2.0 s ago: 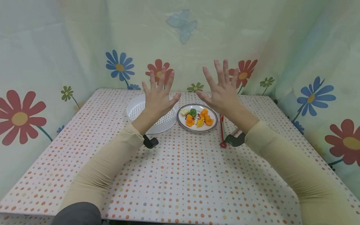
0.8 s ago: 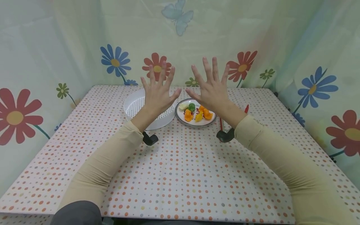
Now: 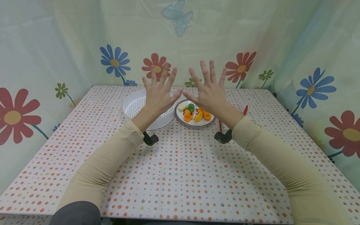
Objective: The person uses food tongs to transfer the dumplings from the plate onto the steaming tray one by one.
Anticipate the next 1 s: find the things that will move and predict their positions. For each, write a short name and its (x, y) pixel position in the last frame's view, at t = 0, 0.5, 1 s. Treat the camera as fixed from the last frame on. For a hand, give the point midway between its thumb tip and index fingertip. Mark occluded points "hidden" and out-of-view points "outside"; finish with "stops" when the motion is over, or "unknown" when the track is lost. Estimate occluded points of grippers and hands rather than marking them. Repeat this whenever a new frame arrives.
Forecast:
left hand: (187, 80) (181, 78) (166, 83)
right hand: (195, 82) (203, 79) (227, 90)

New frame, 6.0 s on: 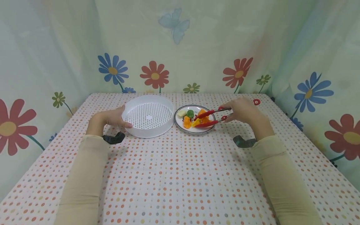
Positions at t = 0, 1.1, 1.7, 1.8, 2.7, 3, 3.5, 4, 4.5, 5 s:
red food tongs: (219, 115) (191, 104) (151, 109) (151, 109) (162, 106) (189, 105) (213, 107) (207, 113) (203, 114) (209, 114)
yellow dumpling: (196, 122) (167, 106) (134, 113) stops
right hand: (232, 116) (205, 105) (164, 110) (163, 110) (173, 107) (201, 107) (226, 108) (222, 119) (220, 123) (223, 117)

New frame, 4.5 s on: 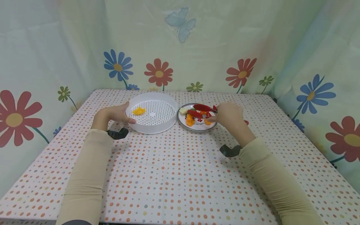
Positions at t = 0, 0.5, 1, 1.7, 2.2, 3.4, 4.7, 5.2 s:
red food tongs: (207, 112) (213, 113) (210, 113) (210, 114) (212, 112) (210, 114) (172, 107) (164, 110)
green dumpling: (192, 111) (192, 111) (192, 111) (192, 111) (192, 111) (197, 112) (158, 106) (151, 110)
right hand: (223, 122) (227, 116) (226, 121) (225, 120) (227, 116) (226, 121) (187, 111) (177, 114)

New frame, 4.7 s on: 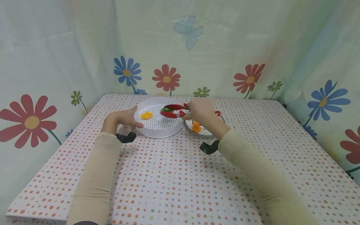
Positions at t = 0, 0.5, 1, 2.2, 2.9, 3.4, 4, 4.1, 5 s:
red food tongs: (180, 111) (171, 115) (174, 112) (209, 116) (210, 116) (213, 114) (214, 112) (212, 110) (165, 117)
green dumpling: (166, 111) (159, 115) stops
white dumpling: (192, 115) (192, 115) (192, 115) (192, 115) (192, 115) (195, 112) (196, 109) (194, 106) (150, 118)
right hand: (195, 116) (185, 118) (186, 115) (224, 118) (224, 119) (227, 117) (227, 115) (225, 113) (178, 118)

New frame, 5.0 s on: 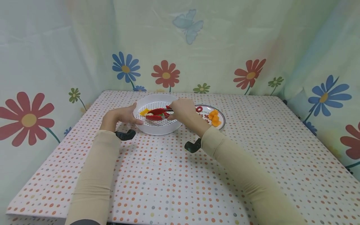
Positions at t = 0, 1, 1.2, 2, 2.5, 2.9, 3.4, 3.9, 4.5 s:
red food tongs: (165, 114) (165, 116) (165, 115) (219, 100) (239, 113) (236, 119) stops
orange dumpling: (216, 122) (216, 122) (216, 122) (216, 122) (216, 122) (216, 122) (216, 122) (211, 120) (210, 118)
right hand: (178, 116) (177, 116) (178, 115) (231, 103) (252, 116) (251, 124) (248, 121) (247, 120) (246, 117)

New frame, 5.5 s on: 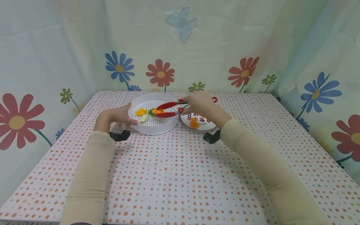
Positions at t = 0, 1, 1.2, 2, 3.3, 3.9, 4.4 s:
red food tongs: (178, 108) (170, 111) (170, 111) (203, 100) (217, 117) (216, 117) (216, 114)
orange dumpling: (157, 111) (152, 116) stops
right hand: (190, 108) (182, 111) (182, 111) (215, 103) (230, 118) (231, 119) (229, 115)

